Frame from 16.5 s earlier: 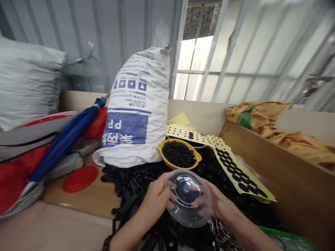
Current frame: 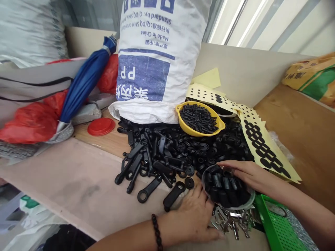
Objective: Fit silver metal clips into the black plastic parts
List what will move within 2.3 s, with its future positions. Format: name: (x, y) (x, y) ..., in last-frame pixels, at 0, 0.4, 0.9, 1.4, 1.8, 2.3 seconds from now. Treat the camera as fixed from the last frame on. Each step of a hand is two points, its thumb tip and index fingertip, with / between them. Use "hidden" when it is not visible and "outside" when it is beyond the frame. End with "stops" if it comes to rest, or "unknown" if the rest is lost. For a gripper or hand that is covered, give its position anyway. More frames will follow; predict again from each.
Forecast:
clear round plastic container: (228, 187) (215, 185) (214, 179) (209, 174) (228, 171) (250, 161)
bunch of short black plastic knobs: (227, 188) (207, 187) (199, 182) (193, 178) stops
left hand: (224, 238)/(216, 193) (224, 239)/(215, 207) (218, 226)/(211, 208) (219, 222)/(215, 192) (215, 226)/(221, 203) (217, 229)/(219, 202)
right hand: (232, 170)/(216, 167) (213, 165)/(208, 168) (213, 176)/(222, 180) (192, 148)/(207, 157) (218, 135)/(236, 160) (247, 124)/(254, 154)

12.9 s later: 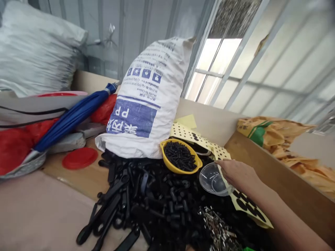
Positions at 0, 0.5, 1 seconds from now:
clear round plastic container: (216, 179) (197, 145) (200, 145)
right hand: (225, 168)/(217, 168) (204, 143)/(205, 141) (203, 155)/(196, 152)

